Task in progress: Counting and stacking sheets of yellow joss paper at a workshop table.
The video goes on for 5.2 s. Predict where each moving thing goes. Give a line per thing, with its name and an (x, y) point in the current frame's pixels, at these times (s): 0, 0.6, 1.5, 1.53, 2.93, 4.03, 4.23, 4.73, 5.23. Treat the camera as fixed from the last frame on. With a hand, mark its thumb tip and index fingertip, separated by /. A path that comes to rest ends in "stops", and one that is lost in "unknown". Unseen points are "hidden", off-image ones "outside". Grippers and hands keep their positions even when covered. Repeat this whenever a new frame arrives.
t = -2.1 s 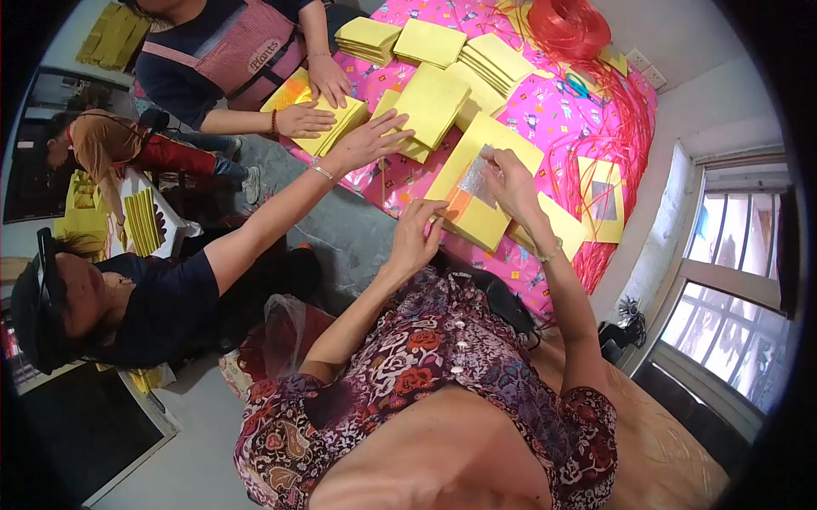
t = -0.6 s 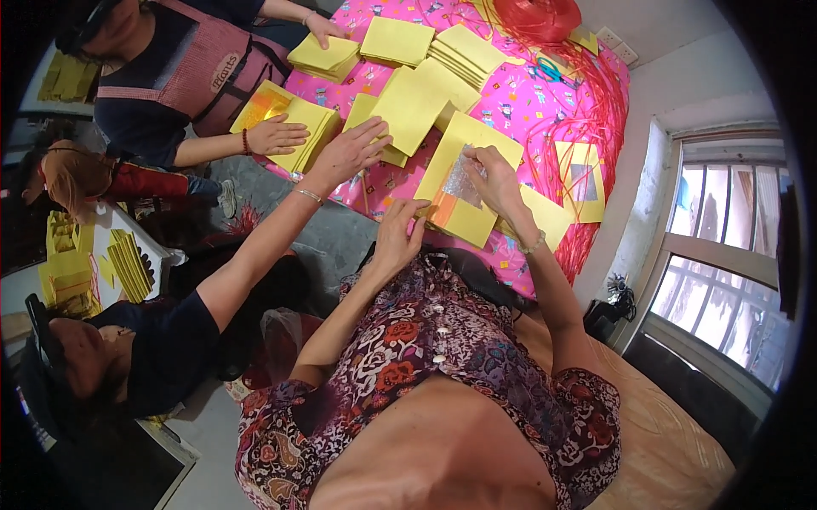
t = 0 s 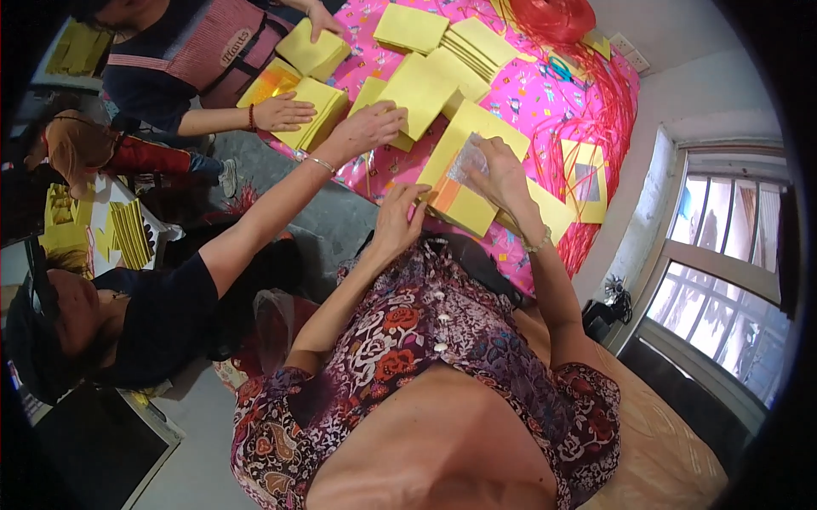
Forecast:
stack of folded yellow joss paper: (546, 212) (546, 212) (546, 212) (546, 212) (546, 212) (546, 212) (546, 212) (546, 212) (582, 207)
right hand: (469, 168)/(477, 144) (457, 220)/(469, 177) (456, 223)/(464, 184) (456, 223)/(464, 184) (445, 102)/(428, 89) (500, 146)/(498, 137) (548, 171)/(551, 163) (524, 236)/(536, 208) (529, 224)/(535, 206)

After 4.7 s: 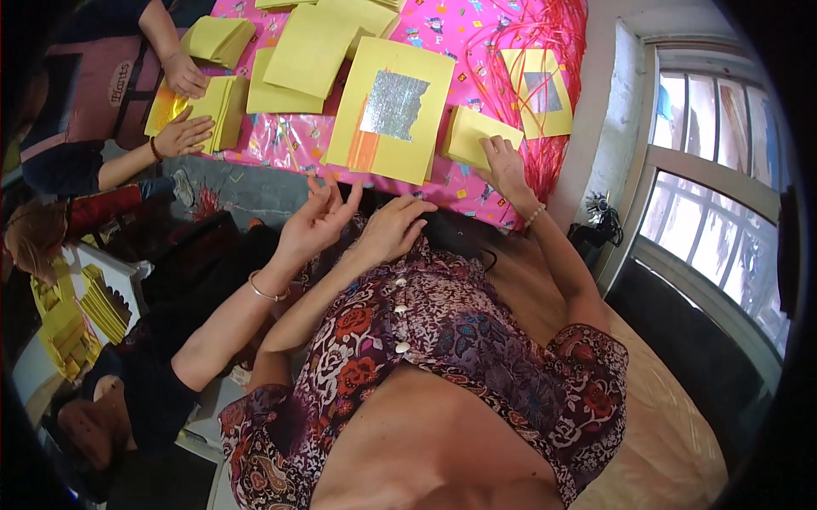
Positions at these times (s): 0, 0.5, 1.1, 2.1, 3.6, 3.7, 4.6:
stack of folded yellow joss paper: (480, 138) (484, 134) (498, 128) (192, 194) hidden hidden hidden
bunch of yellow joss paper sheets with silver foil: (391, 110) (391, 110) (391, 110) (391, 110) (412, 107) stops
left hand: (423, 224)/(430, 208) (473, 193)/(471, 180) (472, 126)/(466, 112) (201, 212)/(228, 182) (378, 156)/(381, 146) (378, 154)/(380, 146) (376, 149)/(376, 145)
right hand: (477, 173)/(484, 141) (480, 159)/(482, 138) (505, 156)/(524, 123) (416, 171)/(419, 138) (424, 161)/(429, 156) stops

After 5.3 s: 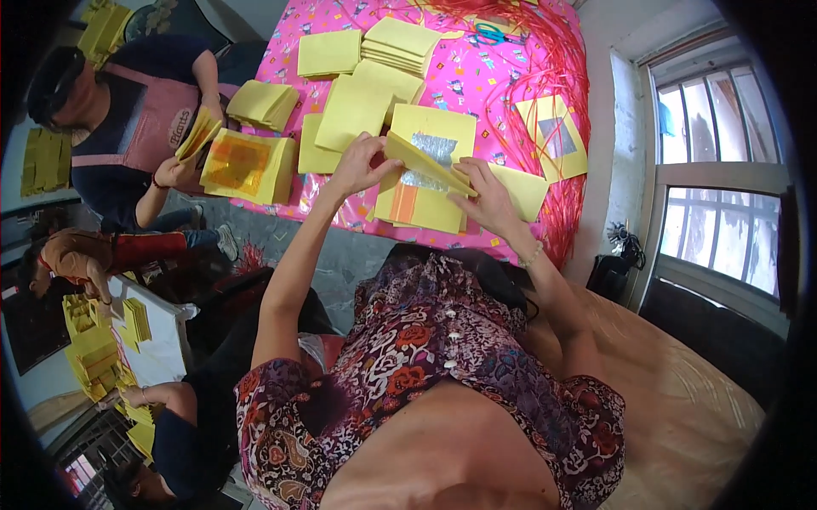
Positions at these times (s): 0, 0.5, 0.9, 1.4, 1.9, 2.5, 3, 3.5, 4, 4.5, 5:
bunch of yellow joss paper sheets with silver foil: (429, 156) (415, 146) (404, 156) (393, 165) (388, 169) (391, 159) stops
left hand: (399, 164)/(395, 150) (384, 157)/(373, 150) (371, 165)/(355, 145) (357, 174)/(343, 149) (351, 176)/(346, 159) (365, 168)/(361, 161) (394, 184)/(371, 165) (391, 184)/(366, 164) (394, 186)/(368, 163) (398, 184)/(374, 161) (366, 182)/(363, 167)
right hand: (448, 204)/(457, 173) (444, 168)/(459, 173) (435, 176)/(449, 178) (425, 186)/(437, 188) (417, 187)/(434, 186) (417, 176)/(434, 169) (408, 186)/(421, 182) (415, 189)/(426, 184) (419, 185)/(430, 177) (409, 186)/(418, 171) (407, 188)/(419, 176)

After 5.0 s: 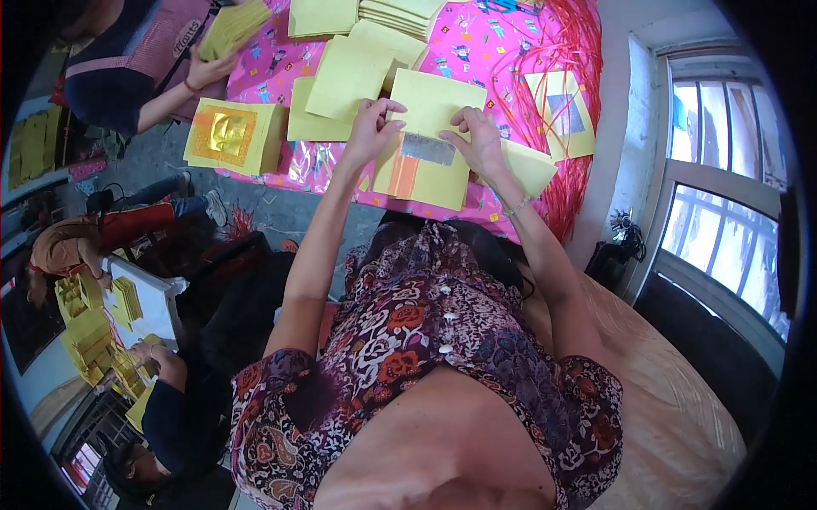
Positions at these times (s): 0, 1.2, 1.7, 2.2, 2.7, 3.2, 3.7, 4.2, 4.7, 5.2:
bunch of yellow joss paper sheets with silver foil: (437, 105) (459, 102) (578, 170) (525, 146) (523, 142) (525, 146) (525, 148) (532, 149) stops
left hand: (402, 126)/(400, 110) (398, 100)/(375, 82) (511, 179)/(502, 154) (496, 195)/(472, 159) (494, 214)/(500, 173) (490, 217)/(500, 176) (494, 211)/(500, 170) (497, 212)/(504, 170) (496, 211)/(506, 171) (492, 193)/(508, 173)
right hand: (445, 136)/(458, 125) (436, 129)/(458, 108) (553, 174)/(547, 165) (529, 175)/(529, 176) (529, 176)/(534, 179) (527, 182)/(543, 177) (513, 195)/(538, 177) (517, 193)/(538, 176) stops

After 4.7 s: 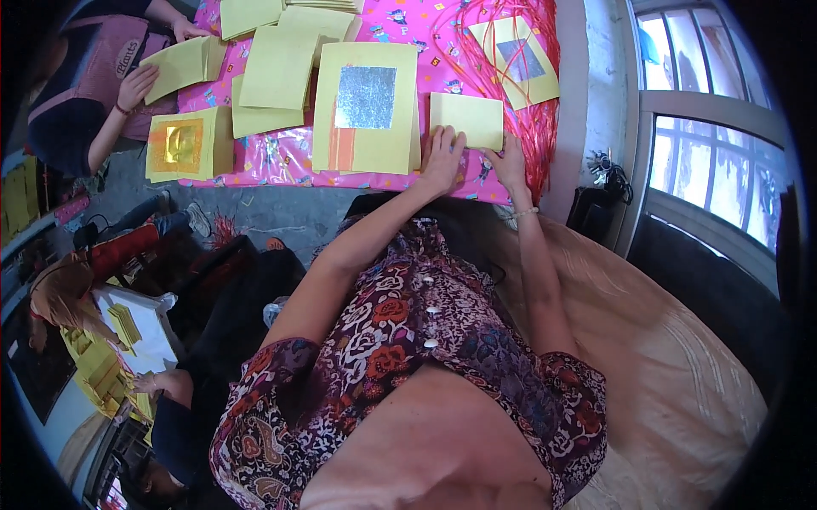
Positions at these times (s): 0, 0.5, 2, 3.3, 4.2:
bunch of yellow joss paper sheets with silver foil: (364, 107) (364, 107) (393, 94) (384, 88) (376, 77)
left hand: (459, 174)/(463, 132) (452, 157)/(465, 134) (371, 156)/(376, 139) (339, 123)/(350, 100) (338, 86)/(329, 86)
right hand: (481, 148)/(499, 130) (480, 148)/(502, 135) (416, 159)/(423, 139) (417, 131)/(423, 120) (406, 97)/(423, 98)

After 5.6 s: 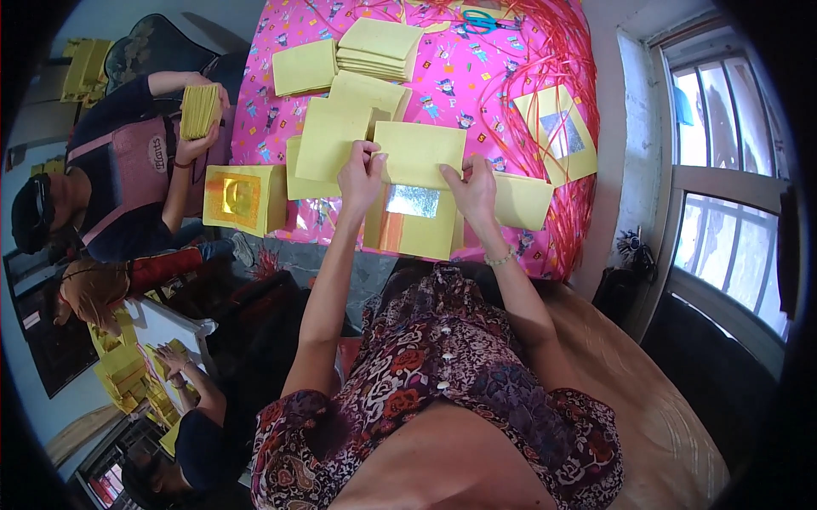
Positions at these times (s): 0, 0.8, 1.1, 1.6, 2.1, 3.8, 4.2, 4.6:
bunch of yellow joss paper sheets with silver foil: (419, 154) (418, 148) (415, 146) (415, 145) (422, 147) (436, 149) stops
left hand: (383, 155)/(373, 150) (382, 150)/(376, 144) (377, 148)/(371, 143) (378, 147)/(374, 146) (391, 150)/(390, 145) (434, 172)/(407, 153) (432, 171)/(406, 153) (423, 171)/(400, 153)
right hand: (444, 169)/(465, 169) (442, 163)/(462, 163) (438, 163)/(460, 165) (438, 162)/(461, 160) (444, 163)/(469, 156) (459, 180)/(470, 180) (450, 171)/(467, 161) (445, 176)/(455, 158)

